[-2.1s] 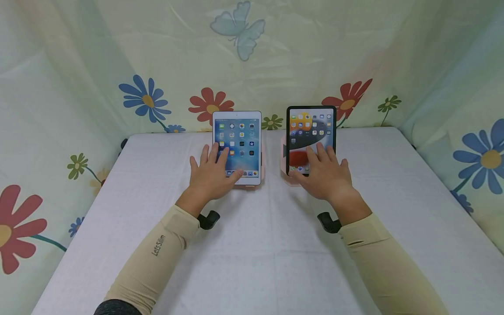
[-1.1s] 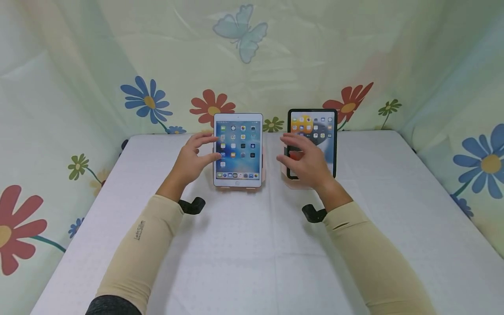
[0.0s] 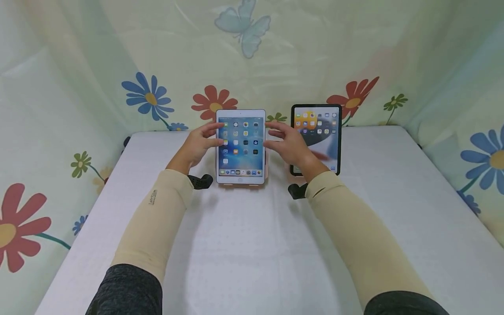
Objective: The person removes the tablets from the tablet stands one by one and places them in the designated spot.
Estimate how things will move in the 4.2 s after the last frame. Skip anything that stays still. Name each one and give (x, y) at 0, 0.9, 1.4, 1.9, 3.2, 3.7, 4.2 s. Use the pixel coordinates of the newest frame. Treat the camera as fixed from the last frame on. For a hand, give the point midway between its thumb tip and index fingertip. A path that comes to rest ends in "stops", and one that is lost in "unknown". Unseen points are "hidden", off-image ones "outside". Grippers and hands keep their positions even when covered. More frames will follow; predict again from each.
white tablet: (241, 146) (241, 145) (241, 146) (240, 145) (216, 152) (202, 159) (191, 170)
left hand: (235, 132) (241, 128) (242, 128) (241, 124) (215, 131) (201, 138) (191, 149)
right hand: (274, 132) (265, 127) (264, 125) (263, 123) (247, 129) (233, 136) (223, 149)

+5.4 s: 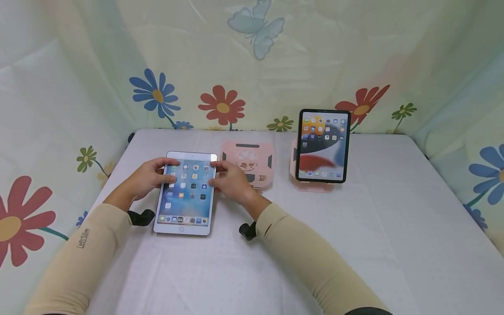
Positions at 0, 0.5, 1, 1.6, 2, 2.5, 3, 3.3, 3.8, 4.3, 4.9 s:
white tablet: (187, 192) (184, 198) (183, 202) (183, 202) (183, 203) stops
left hand: (189, 172) (187, 177) (187, 180) (187, 181) (184, 178) (182, 179) (182, 179) (181, 180) (181, 180) (199, 161) (255, 152)
right hand: (220, 172) (217, 178) (216, 182) (216, 182) (218, 181) (216, 185) (217, 185) (218, 186) (217, 186) (244, 170) (328, 137)

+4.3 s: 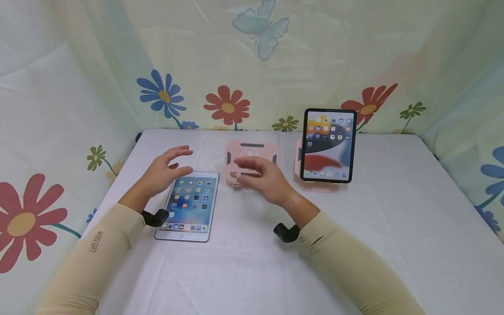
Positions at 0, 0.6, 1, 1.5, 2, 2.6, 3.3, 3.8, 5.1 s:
black tablet: (328, 145) (328, 145) (328, 145) (328, 145) (328, 145) (328, 146) (328, 146) (330, 146) (335, 165)
left hand: (204, 161) (259, 152) (291, 139) (307, 130) (321, 136) (324, 137) (324, 135) (323, 135) (325, 151)
right hand: (248, 170) (332, 137) (357, 130) (372, 127) (369, 130) (361, 129) (360, 125) (362, 125) (370, 144)

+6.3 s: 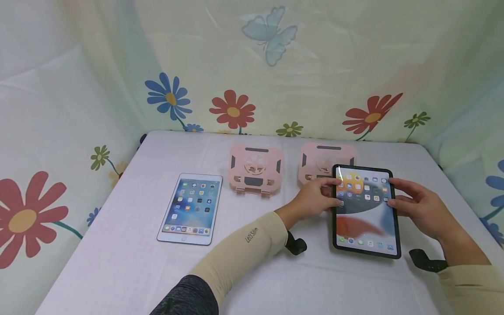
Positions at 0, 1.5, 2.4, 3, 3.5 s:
black tablet: (365, 209) (384, 225) stops
left hand: (352, 194) (370, 208) (373, 210) (370, 213) (367, 211)
right hand: (396, 189) (414, 206) (414, 208) stops

